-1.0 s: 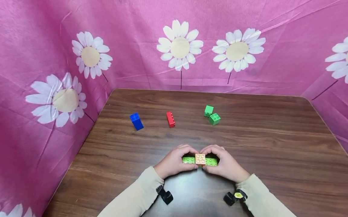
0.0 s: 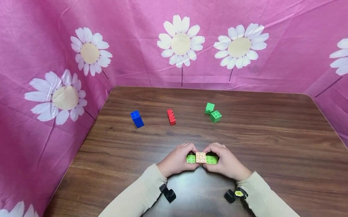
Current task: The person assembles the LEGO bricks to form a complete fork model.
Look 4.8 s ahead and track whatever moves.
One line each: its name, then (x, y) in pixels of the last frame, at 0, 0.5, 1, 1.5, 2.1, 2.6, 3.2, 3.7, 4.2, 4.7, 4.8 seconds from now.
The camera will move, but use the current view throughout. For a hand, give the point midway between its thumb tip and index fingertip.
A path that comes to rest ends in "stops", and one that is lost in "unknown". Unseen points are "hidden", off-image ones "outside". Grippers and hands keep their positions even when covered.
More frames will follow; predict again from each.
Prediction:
lime green LEGO plate with orange brick: (201, 159) (201, 159) (202, 159) (202, 157) (202, 150) (202, 146) stops
left hand: (202, 163) (202, 163) (201, 165) (203, 162) (204, 154) (204, 149) stops
right hand: (207, 163) (207, 163) (206, 164) (206, 162) (205, 153) (205, 150) (205, 150) (215, 137) (220, 130) (224, 122) (224, 120)

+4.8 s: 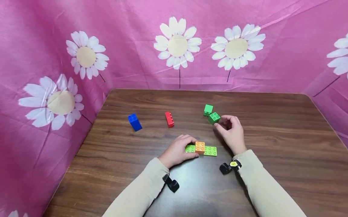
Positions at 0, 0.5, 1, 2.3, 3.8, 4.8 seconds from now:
green square LEGO brick: (214, 118) (215, 117) (215, 120) (214, 136) (216, 148) (221, 148)
right hand: (223, 122) (221, 119) (222, 121) (220, 138) (217, 149) (221, 151)

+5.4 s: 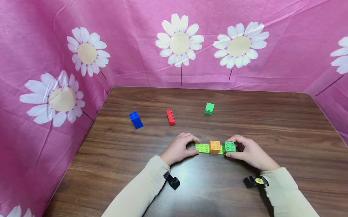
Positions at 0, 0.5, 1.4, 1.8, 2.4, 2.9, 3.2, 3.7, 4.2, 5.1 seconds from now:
green square LEGO brick: (209, 108) (209, 108) (209, 108) (209, 108) (210, 108) (209, 107) (205, 104) (202, 118) (200, 126) (197, 142)
left hand: (204, 149) (203, 144) (204, 117) (207, 111) (214, 110) (212, 109) (208, 105) (206, 115) (204, 124) (203, 143)

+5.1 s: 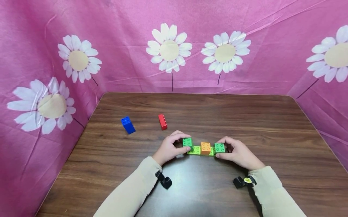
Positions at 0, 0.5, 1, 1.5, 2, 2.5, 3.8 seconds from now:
left hand: (194, 144) (197, 148) (199, 151) (198, 153) (194, 150) (179, 129) (164, 124)

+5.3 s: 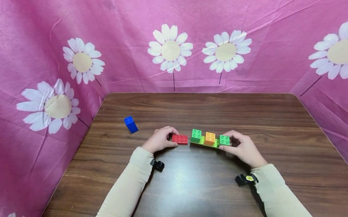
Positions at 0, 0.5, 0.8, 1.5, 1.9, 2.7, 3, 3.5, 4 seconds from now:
lime green LEGO plate with orange brick: (209, 140) (212, 138) (211, 137) (209, 140) (204, 145) (202, 154) stops
green square LEGO brick: (225, 140) (226, 139) (226, 138) (224, 141) (219, 144) (217, 153) stops
green square LEGO brick: (196, 136) (198, 132) (198, 132) (195, 134) (190, 140) (188, 150) stops
red rectangular LEGO brick: (180, 139) (194, 150) (201, 157) (200, 158) (200, 158) (200, 158) (200, 162) (201, 160) hidden
left hand: (181, 142) (195, 153) (201, 159) (197, 145) (197, 146) (194, 156) (195, 157) (197, 157) (198, 158)
right hand: (225, 144) (227, 142) (227, 142) (224, 143) (220, 147) (218, 158) (212, 158) stops

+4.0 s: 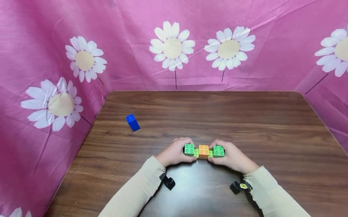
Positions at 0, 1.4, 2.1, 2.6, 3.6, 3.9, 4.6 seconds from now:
lime green LEGO plate with orange brick: (203, 153) (204, 152) (204, 152) (204, 152) (205, 149) (209, 141) (209, 128)
green square LEGO brick: (219, 151) (219, 152) (219, 151) (219, 151) (221, 149) (224, 142) (225, 129)
green square LEGO brick: (189, 149) (190, 150) (190, 150) (190, 149) (191, 146) (195, 136) (195, 124)
red rectangular LEGO brick: hidden hidden hidden hidden hidden (205, 147) (206, 135)
tall blue LEGO brick: (133, 122) (133, 122) (133, 122) (133, 123) (145, 124) (155, 126) (179, 135)
left hand: (199, 156) (157, 115) (132, 112) (134, 118) (147, 123) (156, 125) (182, 135)
right hand: (213, 157) (213, 156) (213, 157) (213, 156) (215, 153) (219, 144) (222, 132)

